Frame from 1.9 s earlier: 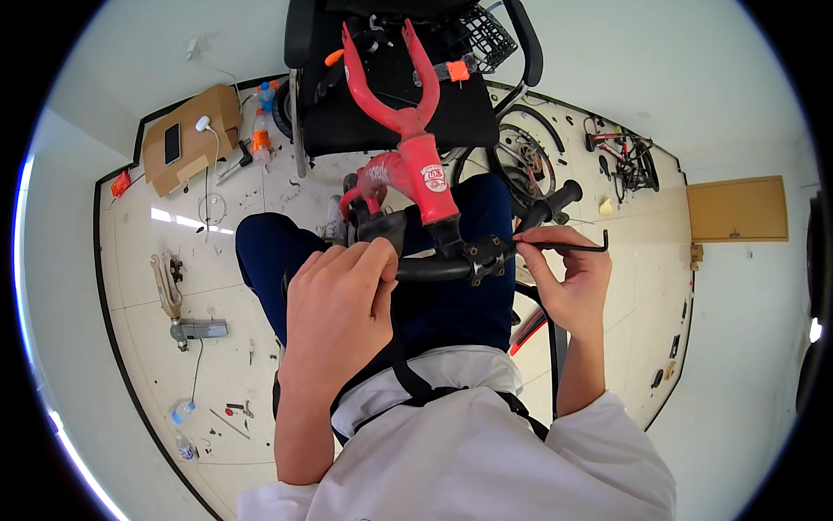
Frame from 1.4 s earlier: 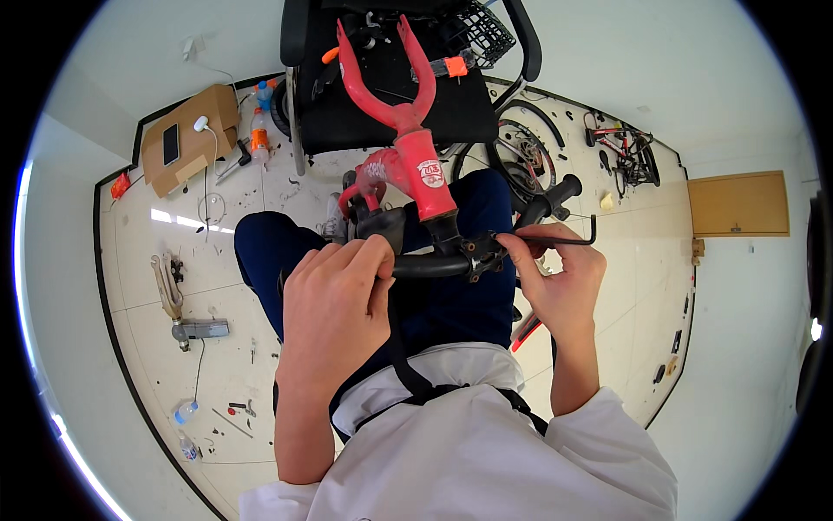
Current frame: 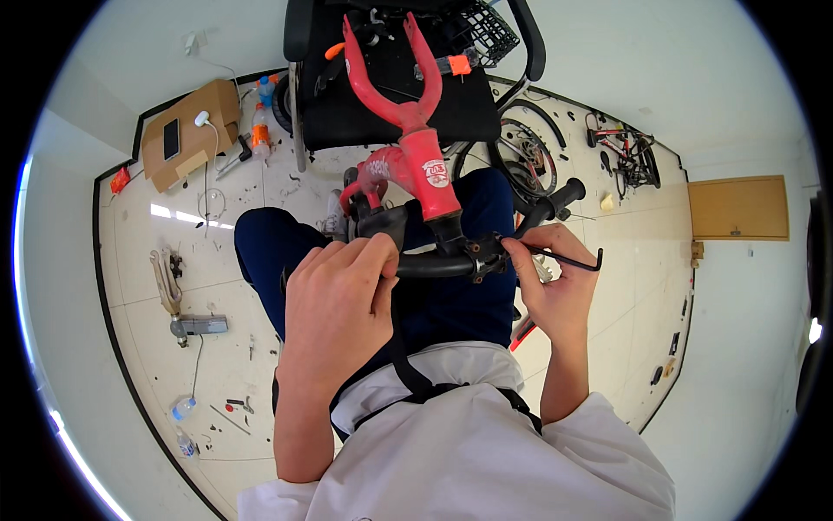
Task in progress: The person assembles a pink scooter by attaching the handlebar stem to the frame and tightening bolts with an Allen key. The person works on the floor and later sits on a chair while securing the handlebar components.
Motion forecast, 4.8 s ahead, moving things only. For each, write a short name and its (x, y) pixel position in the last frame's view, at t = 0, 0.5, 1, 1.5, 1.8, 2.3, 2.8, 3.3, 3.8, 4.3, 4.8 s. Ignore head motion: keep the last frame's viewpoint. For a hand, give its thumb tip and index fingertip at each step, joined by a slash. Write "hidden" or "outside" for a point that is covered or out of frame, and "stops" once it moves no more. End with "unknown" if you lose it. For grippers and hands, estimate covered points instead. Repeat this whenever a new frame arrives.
pink bike frame with fork and black handlebar: (432, 181) (431, 181) (428, 163) (423, 130) (423, 122) (397, 129) (403, 127) (353, 168) (364, 171) (353, 177) (375, 163)
black Allen key: (564, 259) (551, 255) (520, 213) hidden hidden hidden hidden (417, 181) (438, 181) (486, 202) hidden
left hand: (381, 283)/(382, 270) (377, 282)/(380, 267) (389, 268)/(383, 248) (491, 208)/(546, 195) (473, 182)/(496, 175) (432, 202)/(457, 182) (423, 189)/(469, 157) (347, 276)/(311, 254) (376, 270)/(339, 256) (369, 275)/(335, 264) (368, 254)/(333, 241)
right hand: (509, 244)/(522, 241) (512, 248)/(517, 239) (487, 223)/(492, 213) (461, 221)/(463, 203) (448, 231)/(453, 215) (400, 224)/(401, 203) (399, 222)/(392, 198) (414, 222)/(420, 210) (438, 218)/(445, 209) (448, 220)/(449, 216) (425, 211)/(430, 196)

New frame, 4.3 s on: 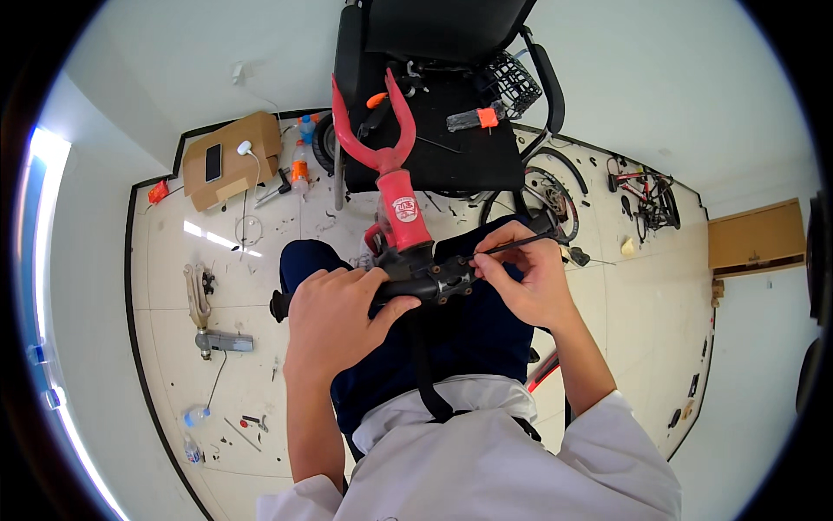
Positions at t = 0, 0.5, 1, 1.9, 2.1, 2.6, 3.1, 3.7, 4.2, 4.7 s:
pink bike frame with fork and black handlebar: (405, 216) (424, 206) (419, 205) (415, 214) stops
black Allen key: (515, 244) hidden hidden hidden (528, 224) (521, 246) (525, 236) (510, 259) (519, 256) (530, 254)
left hand: (413, 301)/(384, 289) (414, 282)/(382, 270) (408, 281)/(383, 275) (419, 301)/(390, 287) stops
right hand: (483, 258)/(484, 254) (465, 249)/(470, 237) (449, 250)/(459, 244) (523, 248)/(513, 231) (541, 242)/(510, 231) (492, 254)/(496, 241) (499, 252)/(502, 246) (477, 261)/(484, 247) (486, 260)/(490, 251) (497, 264)/(492, 252)

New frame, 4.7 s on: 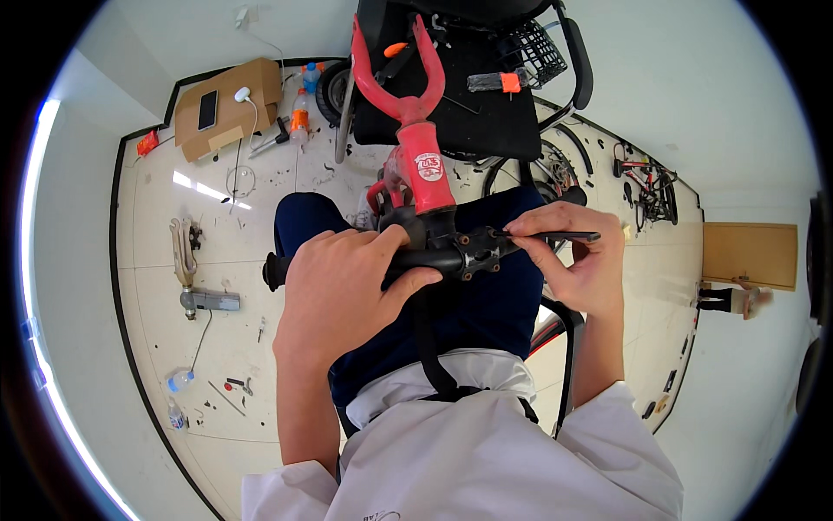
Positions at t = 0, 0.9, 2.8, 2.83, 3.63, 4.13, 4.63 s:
black Allen key: (560, 236) (568, 234) (573, 246) (564, 248) (531, 249) (545, 261) (544, 238)
right hand: (521, 241)/(518, 229) (517, 240)/(511, 227) (515, 250)/(517, 237) (509, 254)/(513, 242) (480, 253)/(479, 237) (486, 251)/(485, 240) (491, 249)/(491, 233)

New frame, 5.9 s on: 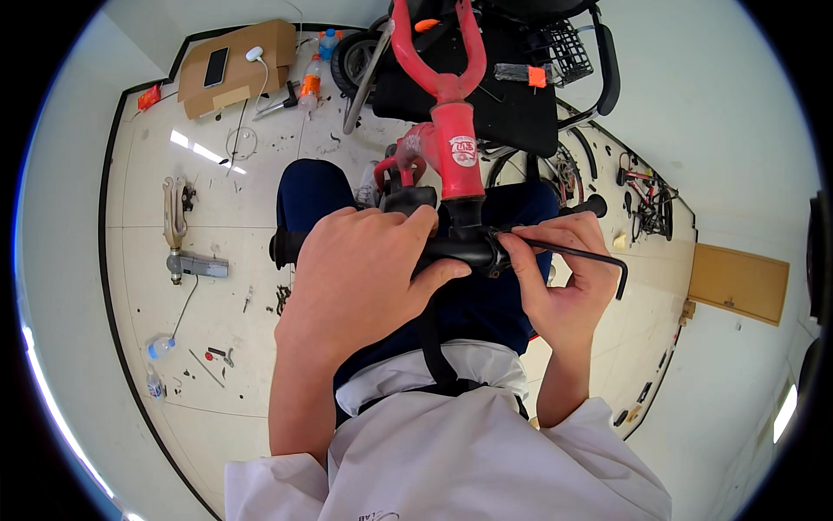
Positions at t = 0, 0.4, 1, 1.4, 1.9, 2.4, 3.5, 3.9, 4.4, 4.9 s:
pink bike frame with fork and black handlebar: (458, 159) (459, 160) (459, 160) (459, 159) (457, 159) (458, 159) (464, 161) (464, 159) (461, 137) (378, 127)
black Allen key: (577, 253) (583, 256) (570, 259) (579, 249) (576, 260) (608, 255) (580, 294) (590, 284) (545, 269) (462, 198)
left hand: (460, 273)/(414, 243) (458, 274)/(415, 243) (458, 272)/(410, 246) (459, 274)/(414, 241) (459, 272)/(414, 243) (456, 270)/(408, 247) (460, 273)/(420, 242) (451, 271)/(421, 229) (545, 287)/(586, 218) (373, 254)/(320, 197)
right hand: (507, 240)/(519, 228) (516, 248)/(516, 228) (520, 250)/(521, 235) (518, 239)/(525, 228) (519, 251)/(516, 234) (533, 250)/(542, 234) (533, 280)/(541, 274) (528, 275)/(545, 265) (512, 273)/(516, 263) (433, 229)/(432, 218)

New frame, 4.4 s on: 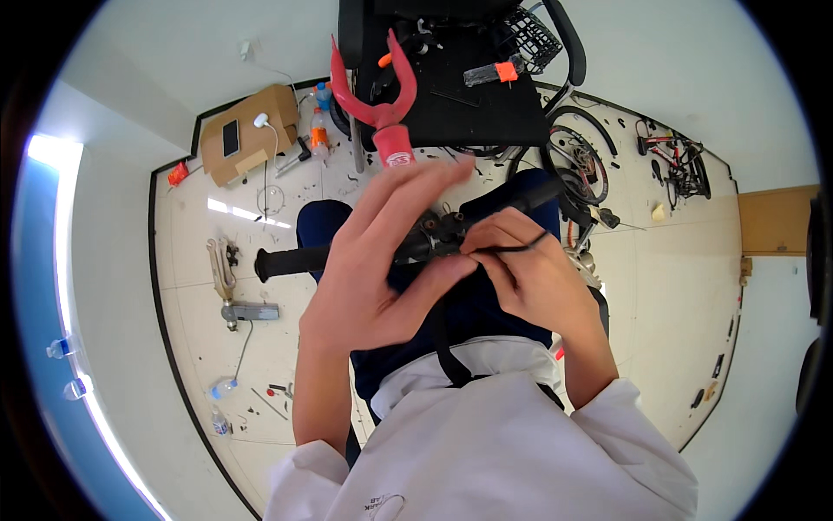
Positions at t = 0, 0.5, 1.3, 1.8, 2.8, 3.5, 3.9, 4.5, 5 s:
pink bike frame with fork and black handlebar: (396, 154) (339, 165) (415, 157) (411, 158) (408, 157) stops
black Allen key: (510, 249) (428, 204) (572, 228) (545, 218) (541, 214) (537, 219) (545, 218) (548, 198) (542, 204)
left hand: (468, 260)/(473, 186) (358, 266)/(310, 229) (440, 244)/(424, 210) (446, 243)/(428, 218) (443, 244)/(422, 215) (441, 243)/(420, 214) stops
right hand: (479, 259)/(476, 250) (410, 236)/(405, 228) (532, 233)/(531, 223) (505, 228)/(516, 225) (550, 198)/(535, 205) (529, 214)/(529, 217) (532, 212)/(575, 182) (550, 195)/(543, 188) (574, 203)/(555, 168)

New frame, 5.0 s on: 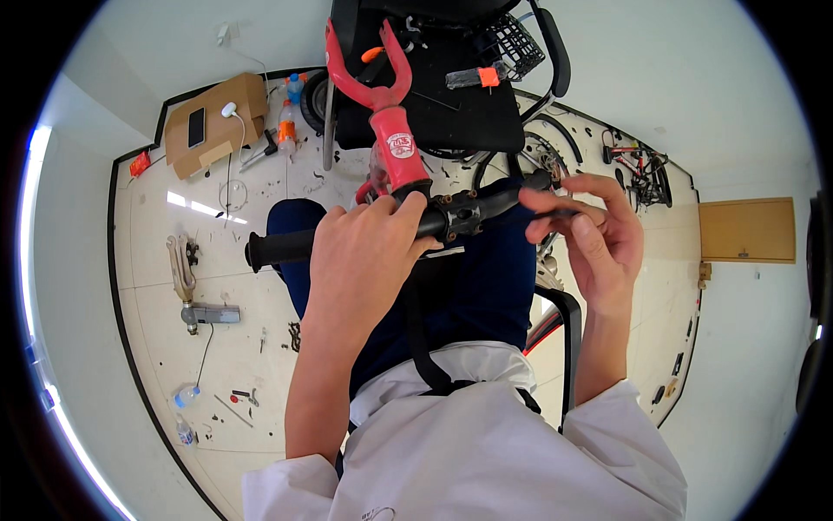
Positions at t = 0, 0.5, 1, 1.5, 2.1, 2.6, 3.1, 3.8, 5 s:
black Allen key: (548, 215) (539, 220) (538, 225) (530, 226) (538, 217) (531, 220) (526, 220) (515, 234) (515, 212)
right hand: (580, 216)/(561, 181) (555, 209)/(526, 180) (561, 223)/(544, 224) (578, 209)/(558, 214) (557, 208)/(536, 193) (555, 200)/(536, 187) (535, 201)/(532, 176) (498, 217)/(516, 178) (553, 174)/(500, 176)

